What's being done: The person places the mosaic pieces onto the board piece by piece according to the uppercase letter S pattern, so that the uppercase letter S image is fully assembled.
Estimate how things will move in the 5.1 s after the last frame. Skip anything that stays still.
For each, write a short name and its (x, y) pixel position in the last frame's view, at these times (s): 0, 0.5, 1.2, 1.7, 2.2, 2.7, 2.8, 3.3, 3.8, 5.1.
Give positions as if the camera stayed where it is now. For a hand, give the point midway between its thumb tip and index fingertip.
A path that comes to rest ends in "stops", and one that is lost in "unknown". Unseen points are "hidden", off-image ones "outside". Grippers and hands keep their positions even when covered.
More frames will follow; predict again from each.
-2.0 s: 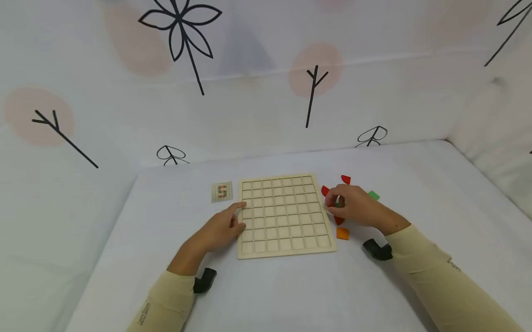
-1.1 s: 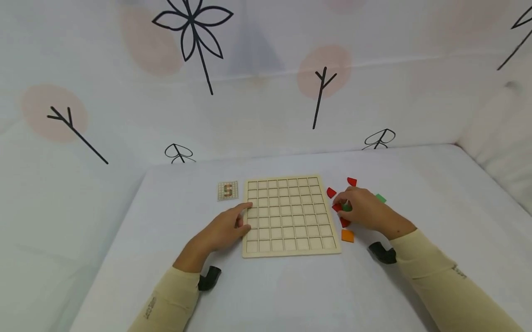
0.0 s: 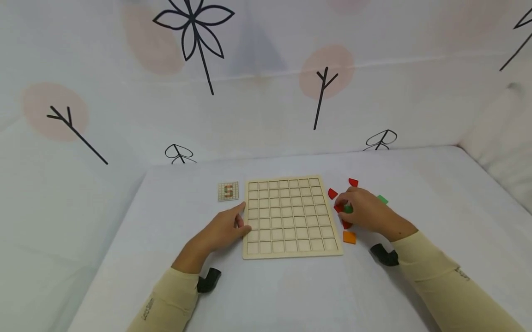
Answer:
red quarter-circle tile: (339, 208) (339, 208) (317, 197) (300, 192) (292, 192) stops
right hand: (346, 213) (346, 212) (324, 201) (307, 197) (299, 195) stops

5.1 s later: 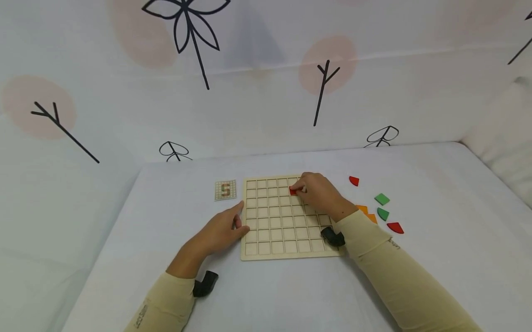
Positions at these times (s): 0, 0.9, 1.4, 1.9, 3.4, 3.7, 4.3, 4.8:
orange square tile: (362, 209) (362, 209) (362, 209) hidden (363, 209) (363, 210) (362, 209) (347, 204)
right hand: (301, 192) (301, 192) (300, 193) (322, 186) (366, 216) (366, 216) (366, 214) (352, 211)

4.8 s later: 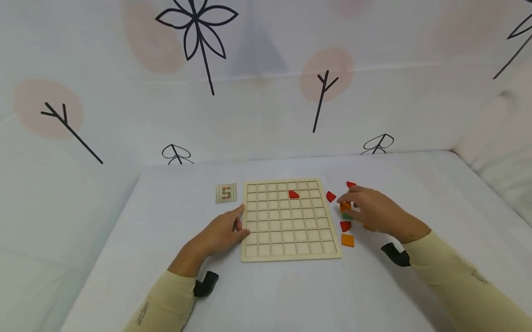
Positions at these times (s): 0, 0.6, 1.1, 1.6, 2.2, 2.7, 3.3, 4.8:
orange square tile: (345, 207) (316, 198) (294, 195) (286, 193) stops
right hand: (349, 213) (320, 203) (299, 199) (289, 198) (287, 198) (287, 198) (288, 198) (356, 187)

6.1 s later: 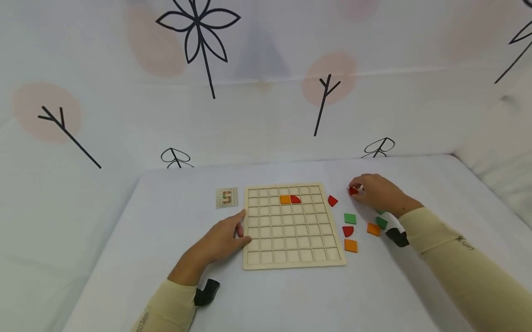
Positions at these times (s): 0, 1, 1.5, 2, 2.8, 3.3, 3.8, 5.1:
red quarter-circle tile: (353, 191) (309, 193) (289, 192) (279, 196) (275, 198) stops
right hand: (360, 194) (313, 197) (293, 196) (283, 200) (279, 202) (279, 202) (283, 199) (280, 202)

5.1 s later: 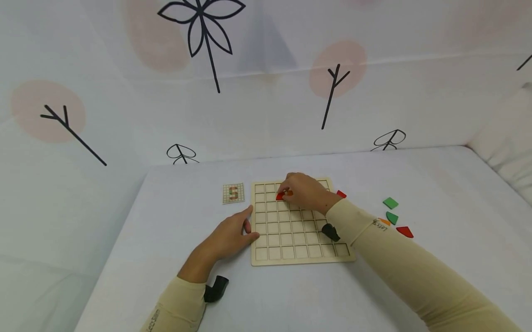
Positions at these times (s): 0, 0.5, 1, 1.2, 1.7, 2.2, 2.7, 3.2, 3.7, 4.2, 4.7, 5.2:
green square tile: (360, 213) (360, 213) (360, 213) (360, 213) (360, 213) (360, 213) (360, 214) (360, 213) (360, 213) (359, 213) (359, 215) (337, 200)
right hand: (287, 198) (289, 198) (309, 191) (336, 191) (362, 198) (367, 212) (370, 217) (371, 217) (371, 217) (371, 217) (369, 217) (346, 203)

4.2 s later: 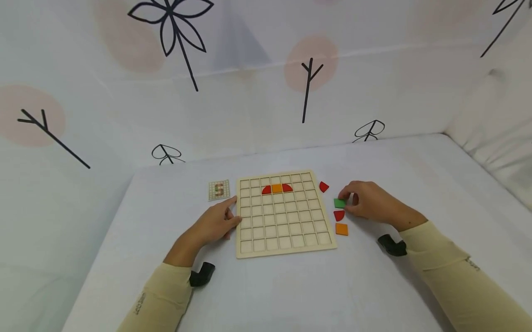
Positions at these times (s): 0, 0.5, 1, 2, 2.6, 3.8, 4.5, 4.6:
green square tile: (340, 203) (340, 205) (317, 191) (266, 181) (266, 192) (266, 199) stops
right hand: (351, 206) (350, 207) (326, 194) (272, 184) (272, 194) (273, 200) (272, 199) (273, 196)

